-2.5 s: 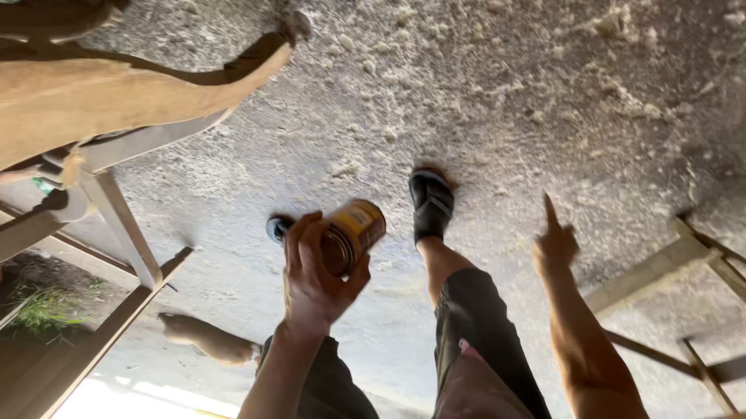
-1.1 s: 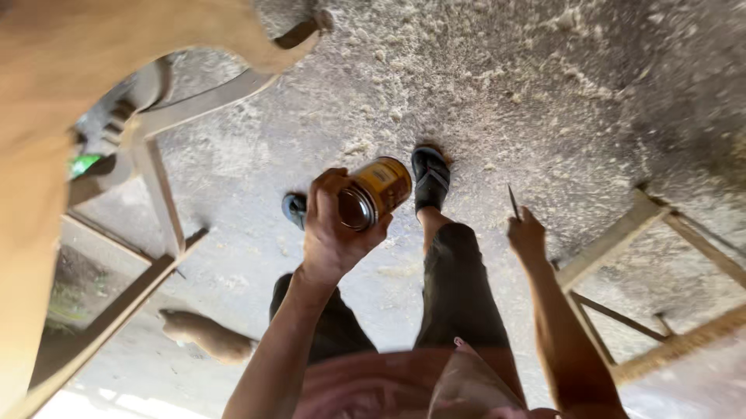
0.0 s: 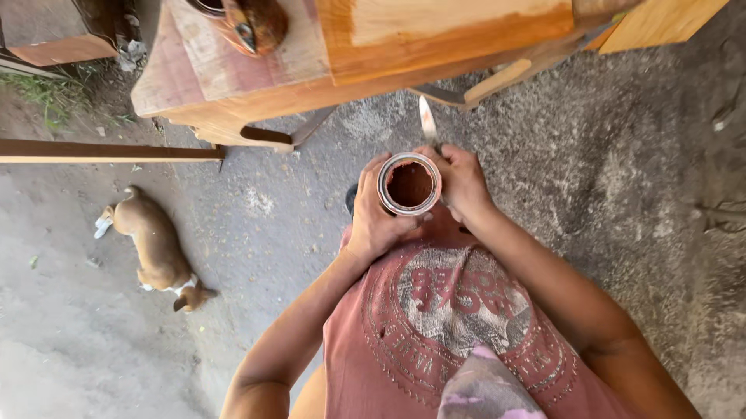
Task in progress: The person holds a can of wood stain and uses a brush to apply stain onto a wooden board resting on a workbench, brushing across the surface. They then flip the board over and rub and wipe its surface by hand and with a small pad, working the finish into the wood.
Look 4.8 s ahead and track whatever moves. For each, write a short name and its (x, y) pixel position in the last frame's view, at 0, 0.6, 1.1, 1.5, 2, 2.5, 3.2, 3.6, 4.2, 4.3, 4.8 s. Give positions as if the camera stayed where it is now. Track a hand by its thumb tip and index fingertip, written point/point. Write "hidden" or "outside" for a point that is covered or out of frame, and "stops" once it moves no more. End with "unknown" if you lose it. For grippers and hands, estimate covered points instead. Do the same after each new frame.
small yellow-labelled can of wood filler: (409, 185) (365, 159) (370, 146) (349, 150) (315, 143) (306, 139) (300, 132) stops
knife with dark handle: (430, 128) (392, 161) (436, 123) (444, 96) (435, 83) (438, 85) (429, 84) (432, 79) (439, 79) (440, 77) (423, 78)
left hand: (429, 217)/(403, 165) (369, 187)/(331, 135) (386, 169)/(341, 132) (371, 168)/(325, 146) (346, 160)/(299, 137) (338, 155)/(291, 132) (333, 155)/(283, 124) stops
right hand: (435, 146)/(422, 154) (418, 165)/(405, 154) (462, 127)/(455, 116) (466, 104)/(461, 88) (450, 92)/(439, 76) (447, 96)/(436, 76) (445, 97)/(438, 79) (444, 98)/(434, 73) (446, 87)/(438, 68) (446, 84)/(436, 65) (439, 87)/(427, 71)

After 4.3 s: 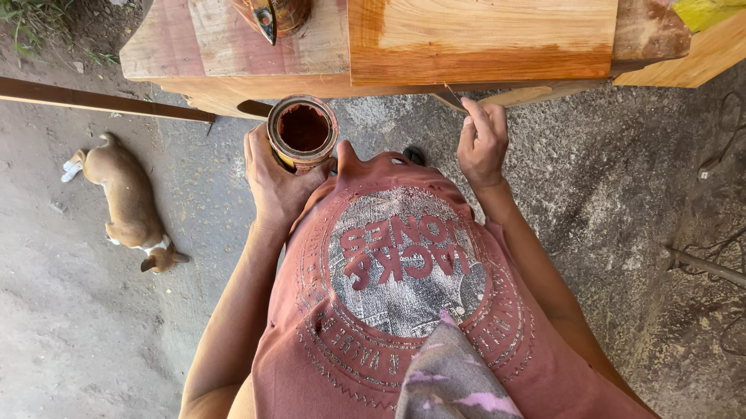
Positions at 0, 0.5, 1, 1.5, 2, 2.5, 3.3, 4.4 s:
small yellow-labelled can of wood filler: (303, 132) (301, 136) (305, 130) (310, 123) (325, 110) (318, 113) (321, 109) (311, 112)
knife with dark handle: (458, 100) (440, 96) (447, 92) (502, 109) (520, 105) (517, 102) (538, 96) (580, 99)
left hand: (334, 158)/(284, 121) (331, 159)/(284, 124) (331, 155)/(288, 117) (336, 154)/(296, 107) (351, 145)/(312, 86) (343, 147)/(305, 90) (344, 144)/(305, 84) (339, 148)/(292, 89)
right hand: (463, 109)/(456, 87) (454, 109)/(445, 90) (449, 116)/(452, 89) (493, 112)/(497, 90) (518, 103)/(535, 84) (517, 102)/(531, 79) (542, 100)/(555, 79) (580, 90)/(616, 75)

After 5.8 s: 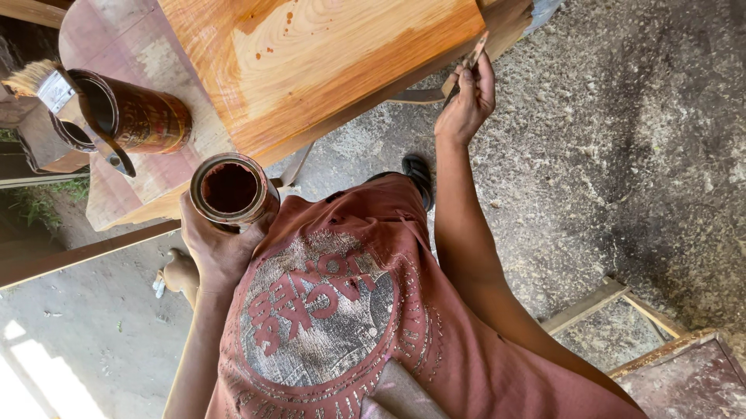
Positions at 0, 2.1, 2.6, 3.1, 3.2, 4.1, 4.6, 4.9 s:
small yellow-labelled can of wood filler: (233, 192) outside hidden hidden hidden hidden hidden hidden
knife with dark handle: (472, 58) outside outside hidden hidden hidden hidden hidden
paintbrush with yellow handle: (72, 111) (72, 111) (72, 111) (72, 111) (72, 111) (273, 50) (253, 27) (264, 26)
tall brown can of wood stain: (121, 115) (121, 115) (121, 115) (121, 115) (121, 115) (132, 120) (135, 119) (142, 118)
left hand: (272, 210)/(214, 183) outside unknown
right hand: (468, 43)/(485, 13) (536, 11)/outside outside outside outside (296, 33)/(300, 30) (273, 5)/(279, 11) outside

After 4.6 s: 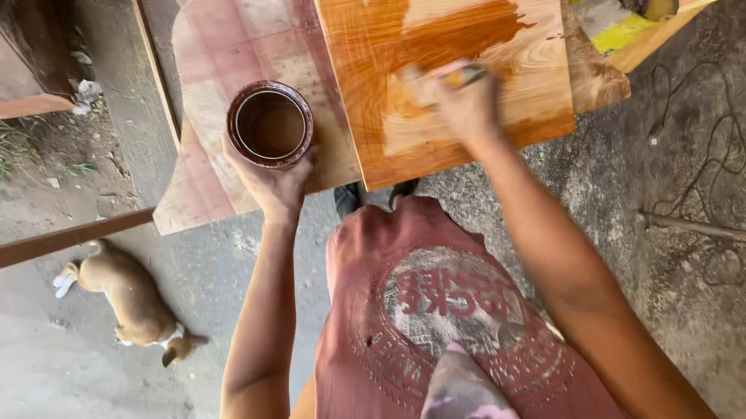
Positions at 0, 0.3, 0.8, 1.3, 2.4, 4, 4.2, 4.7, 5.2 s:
paintbrush with yellow handle: (441, 81) (456, 88) (506, 85) (400, 125) (589, 89) hidden (436, 91) (549, 79) (560, 120)
tall brown can of wood stain: (270, 125) (271, 125) (303, 133) (359, 123) (302, 142) (291, 150) (301, 147) (327, 137) (338, 125)
left hand: (316, 147)/(230, 117) (315, 149)/(233, 117) (344, 155)/(261, 120) (389, 157)/(332, 102) (344, 168)/(258, 131) (337, 175)/(251, 145) (343, 173)/(260, 137) (367, 172)/(283, 128) (376, 161)/(296, 114)
right hand: (437, 58)/(437, 64) (464, 59)/(467, 56) (495, 74)/(499, 65) (397, 134)/(401, 116) (539, 87)/(536, 88) unknown

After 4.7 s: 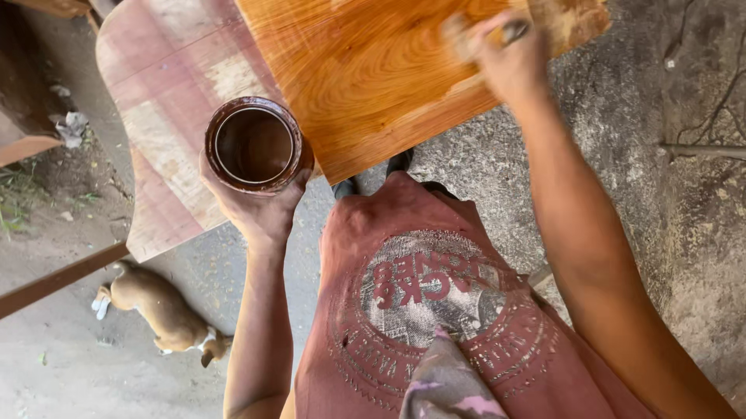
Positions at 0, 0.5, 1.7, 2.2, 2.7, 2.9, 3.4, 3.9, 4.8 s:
paintbrush with yellow handle: (485, 35) (504, 79) outside outside outside (545, 8) (507, 78) (334, 118) (305, 143)
tall brown can of wood stain: (255, 145) (264, 131) (247, 130) (246, 133) (250, 132) (248, 136) (240, 143) (233, 150) (283, 140)
left hand: (308, 171)/(214, 143) (317, 157)/(223, 126) (304, 148)/(206, 125) (305, 155)/(208, 132) (309, 150)/(208, 126) (305, 153)/(211, 136) (294, 165)/(200, 142) (283, 173)/(187, 154) (321, 166)/(235, 128)
right hand: (475, 30)/(473, 30) (466, 78)/(466, 88) outside unknown

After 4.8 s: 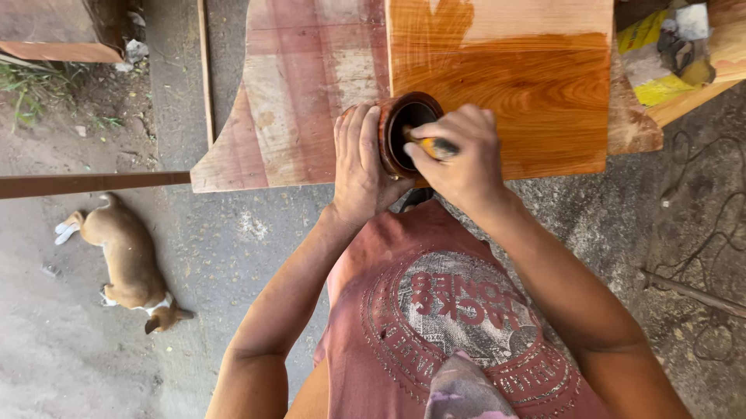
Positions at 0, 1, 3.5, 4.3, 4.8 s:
paintbrush with yellow handle: (425, 143) (440, 54) (410, 45) outside hidden
tall brown can of wood stain: (396, 135) (326, 130) (302, 149) (315, 137) (316, 124)
left hand: (409, 170)/(372, 108) (363, 164)/(283, 118) (342, 176)/(263, 143) (356, 167)/(277, 124) (359, 154)/(279, 112)
right hand: (419, 146)/(428, 138) (456, 44)/(458, 48) (413, 37)/(416, 36) outside unknown

